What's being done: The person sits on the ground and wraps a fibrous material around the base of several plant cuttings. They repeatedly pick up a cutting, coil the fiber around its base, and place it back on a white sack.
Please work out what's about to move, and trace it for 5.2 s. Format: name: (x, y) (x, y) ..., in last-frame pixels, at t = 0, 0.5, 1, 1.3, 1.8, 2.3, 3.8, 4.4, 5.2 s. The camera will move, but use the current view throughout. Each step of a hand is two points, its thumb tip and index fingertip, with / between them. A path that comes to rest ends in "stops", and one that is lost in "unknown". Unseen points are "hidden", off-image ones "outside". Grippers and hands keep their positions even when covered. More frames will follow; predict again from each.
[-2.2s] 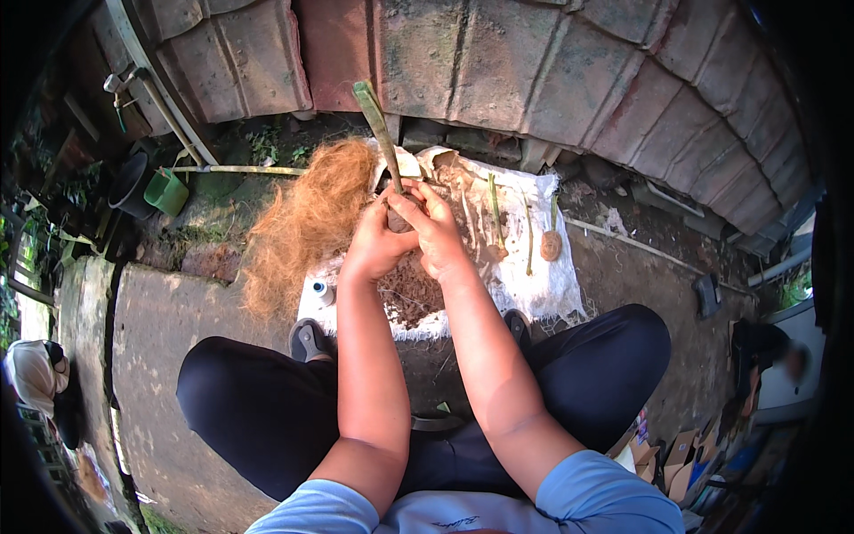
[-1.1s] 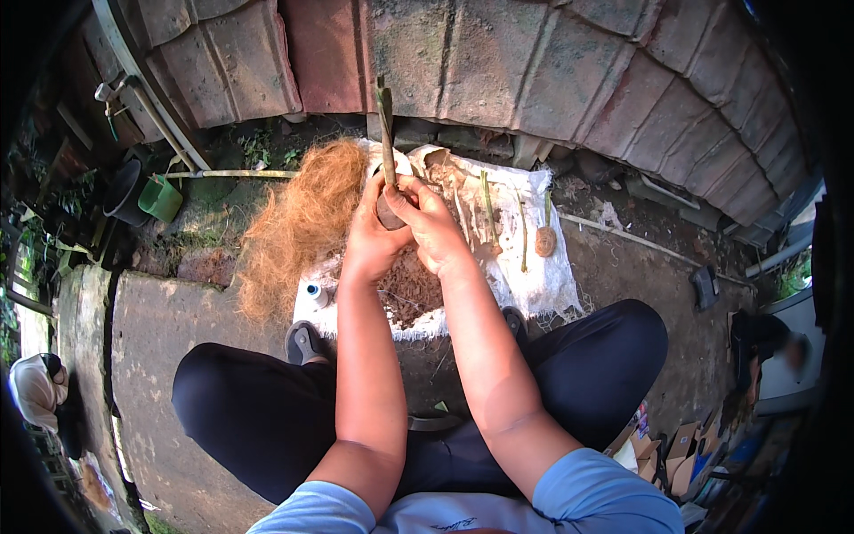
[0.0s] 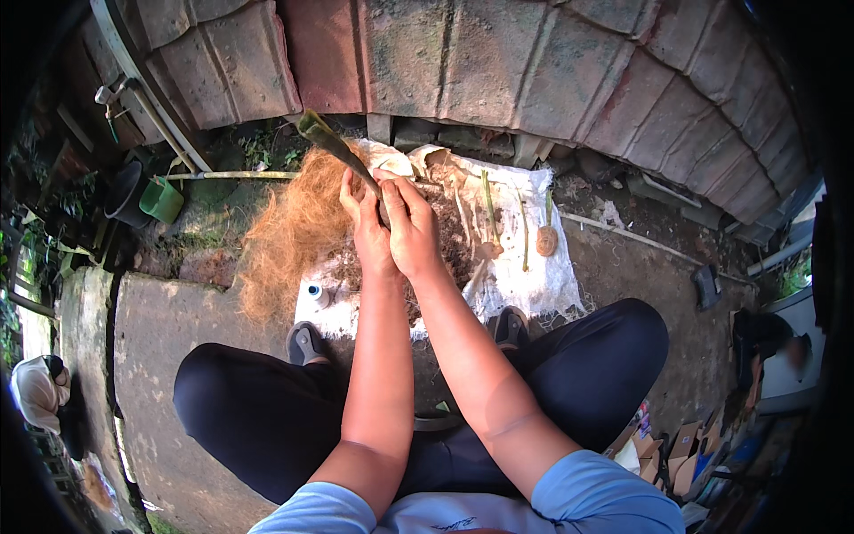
green plant cutting with soil ball: (363, 174) (380, 177) (407, 166) (383, 168) (410, 172) (411, 170) (364, 219) (379, 206) (370, 186)
left hand: (367, 188)/(358, 170) (383, 189)/(366, 164) (389, 185)/(391, 167) (341, 193)/(375, 175) (362, 193)/(399, 196) (409, 199)/(411, 194) (386, 228)/(388, 234) (373, 222)/(386, 221) (349, 215)/(361, 212)
right hand: (389, 187)/(379, 185) (406, 191)/(400, 176) (427, 186)/(409, 177) (399, 187)/(378, 195) (423, 184)/(389, 209) (436, 184)/(407, 192) (425, 260)/(424, 255) (416, 223)/(421, 221) (387, 210)/(390, 208)

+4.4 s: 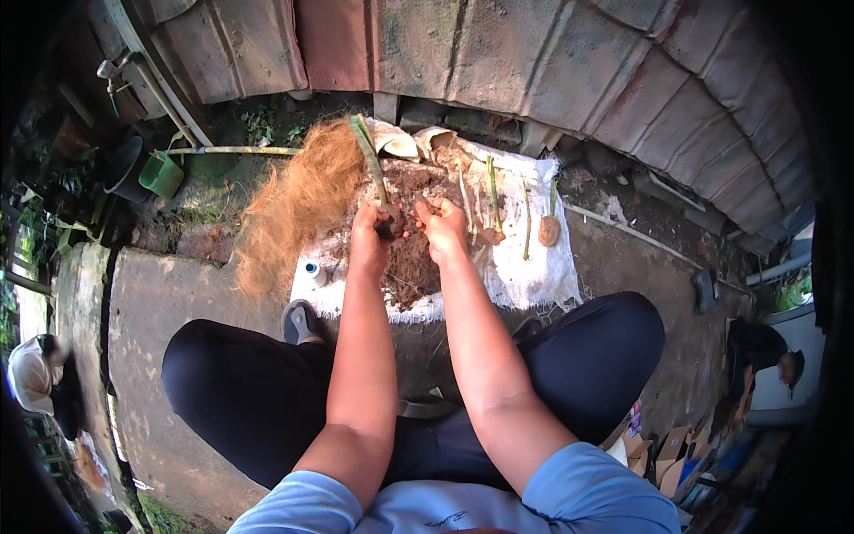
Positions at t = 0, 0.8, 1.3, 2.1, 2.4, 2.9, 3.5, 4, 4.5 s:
green plant cutting with soil ball: (379, 184) (370, 163) (388, 156) (387, 147) (386, 144) (396, 117) (403, 104) (416, 100) (407, 102)
left hand: (372, 200)/(386, 200) (347, 192)/(360, 190) (366, 179)/(390, 168) (381, 169)/(395, 167) (382, 167)/(397, 166) (425, 147)/(425, 139) (399, 118)/(425, 139) (402, 115)/(415, 136) (393, 116)/(407, 134)
right hand: (416, 203)/(421, 201) (387, 189)/(390, 186) (401, 177)/(405, 172) (401, 168)/(402, 171) (403, 164)/(406, 166) (417, 140)/(431, 153) (413, 138)/(424, 161) (413, 132)/(417, 152) (413, 126)/(409, 141)

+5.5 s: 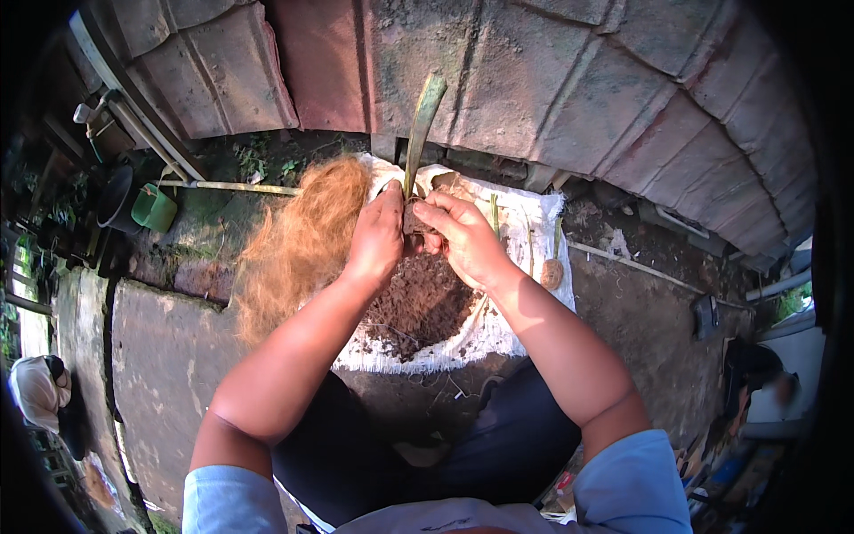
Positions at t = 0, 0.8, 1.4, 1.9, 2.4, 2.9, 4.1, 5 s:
green plant cutting with soil ball: (410, 171) (394, 168) (390, 166) (438, 168) (450, 164) (449, 162) (443, 170) (449, 177)
left hand: (393, 183)/(417, 206) (382, 169)/(421, 190) (414, 188)/(415, 181) (400, 175)/(434, 171) (436, 181)/(453, 170) (439, 182)/(452, 164) (420, 161)/(474, 182) (475, 251)/(446, 209)
right hand: (422, 206)/(418, 218) (486, 182)/(491, 204) (439, 243)/(440, 254) (443, 202)/(438, 182) (459, 194)/(452, 169) (468, 188)/(455, 171) (460, 201)/(449, 188) (457, 221)/(480, 219)

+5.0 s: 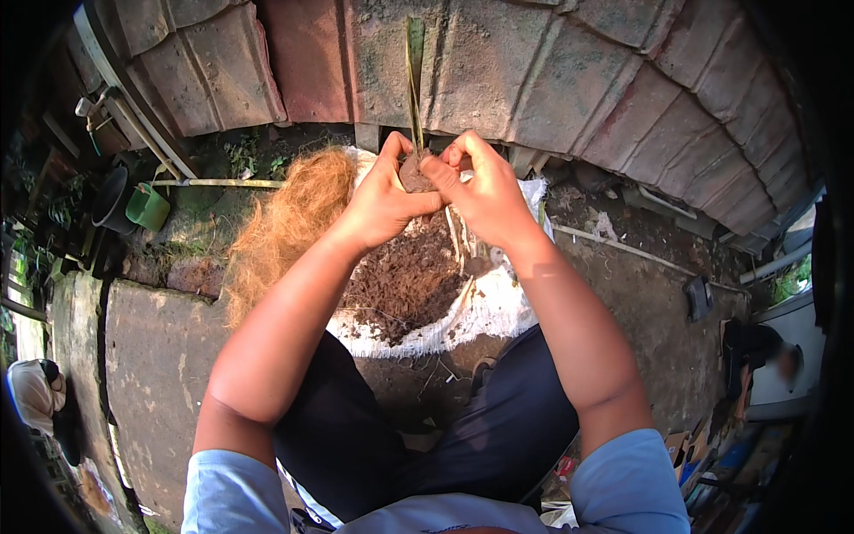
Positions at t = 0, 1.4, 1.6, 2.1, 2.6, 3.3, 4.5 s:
green plant cutting with soil ball: (418, 131) (405, 125) (401, 125) (406, 120) (418, 125) (440, 126) (420, 122)
left hand: (447, 198)/(418, 163) (424, 185)/(432, 145) (423, 178)/(426, 141) (430, 172)/(419, 142) (428, 165)/(429, 137) (433, 140)/(451, 140) (431, 143)/(444, 135)
right hand: (426, 164)/(451, 169) (437, 143)/(431, 162) (457, 128)/(439, 148) (449, 129)/(469, 153) (457, 135)/(453, 144) (467, 138)/(464, 140) (460, 135)/(453, 136)

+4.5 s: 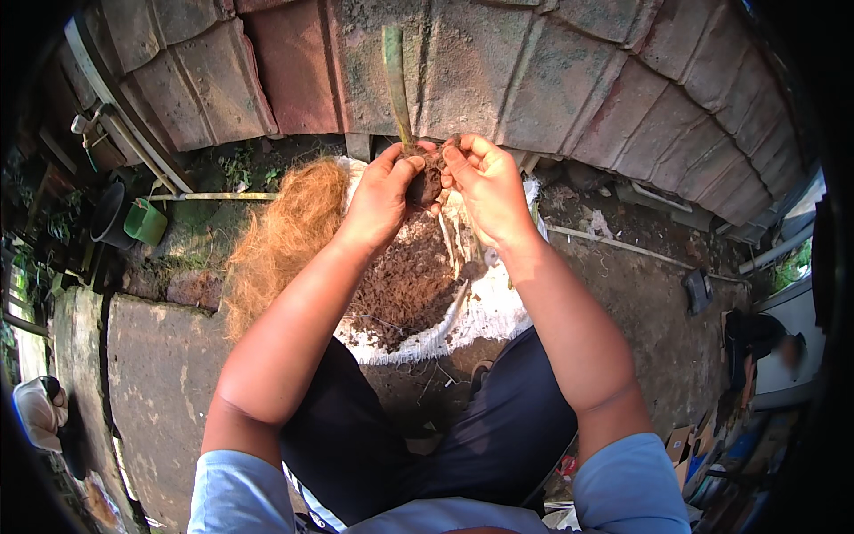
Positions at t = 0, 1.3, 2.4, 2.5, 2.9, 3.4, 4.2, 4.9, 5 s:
green plant cutting with soil ball: (406, 136) (410, 139) (416, 143) (415, 143) (417, 145) (435, 143) (427, 127) (411, 119) (406, 119)
left hand: (417, 157)/(430, 148) (373, 135)/(432, 151) (439, 223)/(439, 168) (437, 221)/(436, 168) (437, 210)/(427, 165) (437, 203)/(423, 158) (410, 152)/(423, 148) (391, 132)/(385, 117) (387, 135)/(385, 118)
right hand: (445, 147)/(438, 149) (417, 162)/(407, 161) (412, 198)/(400, 161) (408, 198)/(403, 164) (396, 190)/(397, 166) (422, 175)/(408, 174) (439, 153)/(416, 152) (416, 140)/(394, 134) (420, 140)/(401, 130)

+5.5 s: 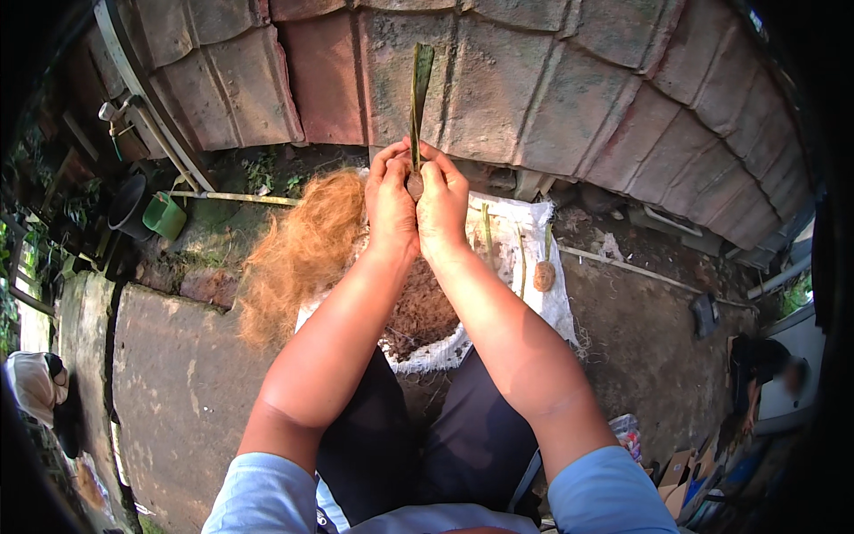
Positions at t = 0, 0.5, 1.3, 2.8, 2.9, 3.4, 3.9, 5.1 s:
green plant cutting with soil ball: (415, 143) (384, 144) (405, 145) (355, 187) (357, 185) (391, 190) (383, 189) (398, 156)
left hand: (400, 157)/(404, 145) (367, 154)/(386, 139) (373, 159)/(388, 148) (386, 192)/(389, 207) (386, 193)/(389, 202) (408, 207)/(408, 212) (399, 205)/(401, 209) (408, 202)/(405, 169)
right hand: (427, 160)/(411, 146) (380, 175)/(379, 160) (393, 169)/(391, 162) (421, 174)/(418, 188) (426, 195)/(427, 204) (415, 279)/(410, 275) (404, 284)/(402, 278) (434, 190)/(439, 193)

